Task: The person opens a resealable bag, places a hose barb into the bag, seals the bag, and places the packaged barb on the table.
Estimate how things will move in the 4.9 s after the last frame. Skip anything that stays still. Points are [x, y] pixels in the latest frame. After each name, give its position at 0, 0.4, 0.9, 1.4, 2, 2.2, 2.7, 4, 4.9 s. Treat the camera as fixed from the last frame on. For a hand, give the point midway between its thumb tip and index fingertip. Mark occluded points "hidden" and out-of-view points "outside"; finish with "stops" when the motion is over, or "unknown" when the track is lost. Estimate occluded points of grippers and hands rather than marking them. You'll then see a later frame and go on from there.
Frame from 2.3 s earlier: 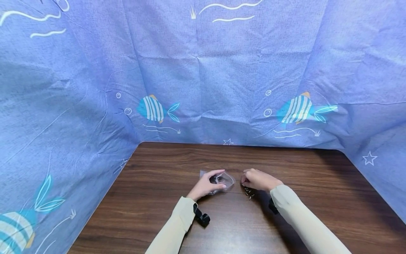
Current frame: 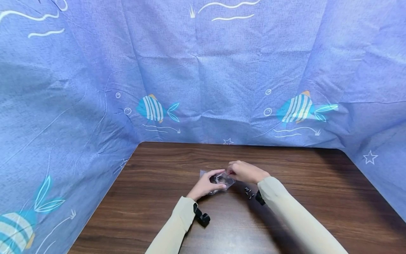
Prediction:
small metal hose barb: hidden hidden hidden hidden hidden hidden [247, 187] [246, 187] [241, 178]
right hand: [229, 178] [231, 179] [238, 182] [243, 184] [246, 189] [245, 189] [247, 188] [247, 187] [242, 179]

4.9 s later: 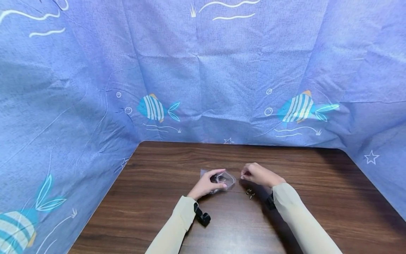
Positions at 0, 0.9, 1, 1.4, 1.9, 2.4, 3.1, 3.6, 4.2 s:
small metal hose barb: [241, 178] [229, 174] [228, 174] [226, 173] hidden hidden hidden hidden hidden
right hand: [243, 179] [230, 176] [229, 176] [227, 176] [232, 176] [242, 182] [251, 191] stops

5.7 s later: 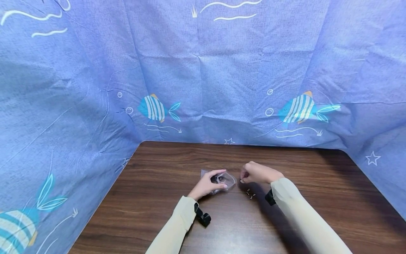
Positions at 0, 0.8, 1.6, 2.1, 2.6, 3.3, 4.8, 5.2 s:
small metal hose barb: [240, 181] [231, 178] hidden hidden hidden hidden hidden hidden
right hand: [244, 183] [234, 181] [231, 180] [236, 184] [243, 187] [250, 192] [247, 189] [243, 185]

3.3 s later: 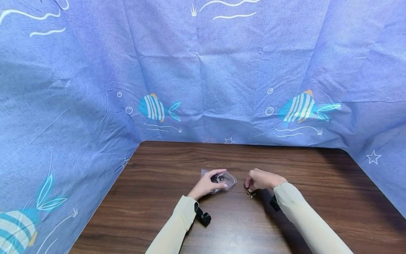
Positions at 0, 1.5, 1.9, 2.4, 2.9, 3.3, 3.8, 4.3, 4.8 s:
small metal hose barb: hidden [246, 188] [241, 183] [235, 178] [231, 176] hidden hidden hidden hidden
right hand: [250, 192] [247, 188] [243, 184] [237, 181] [232, 180] [230, 181] [230, 180] [232, 181] [240, 184]

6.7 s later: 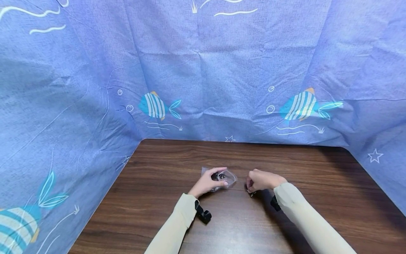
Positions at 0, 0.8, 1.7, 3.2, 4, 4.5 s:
small metal hose barb: [248, 189] [244, 185] [236, 177] hidden hidden hidden
right hand: [251, 193] [247, 187] [239, 179] [229, 177] [242, 185] [252, 191]

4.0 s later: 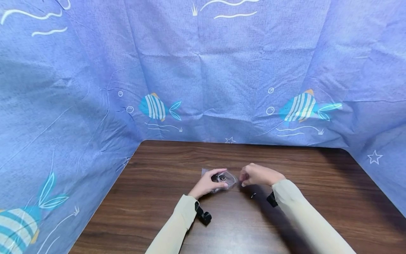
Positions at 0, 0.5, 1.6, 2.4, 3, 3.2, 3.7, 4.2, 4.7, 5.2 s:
small metal hose barb: hidden hidden [252, 193] [250, 189] [244, 184] [240, 181] [233, 176] [229, 175] hidden hidden
right hand: [242, 186] [252, 192] [255, 195] [253, 190] [246, 184] [242, 182] [235, 179] [231, 178] [230, 178] [235, 180]

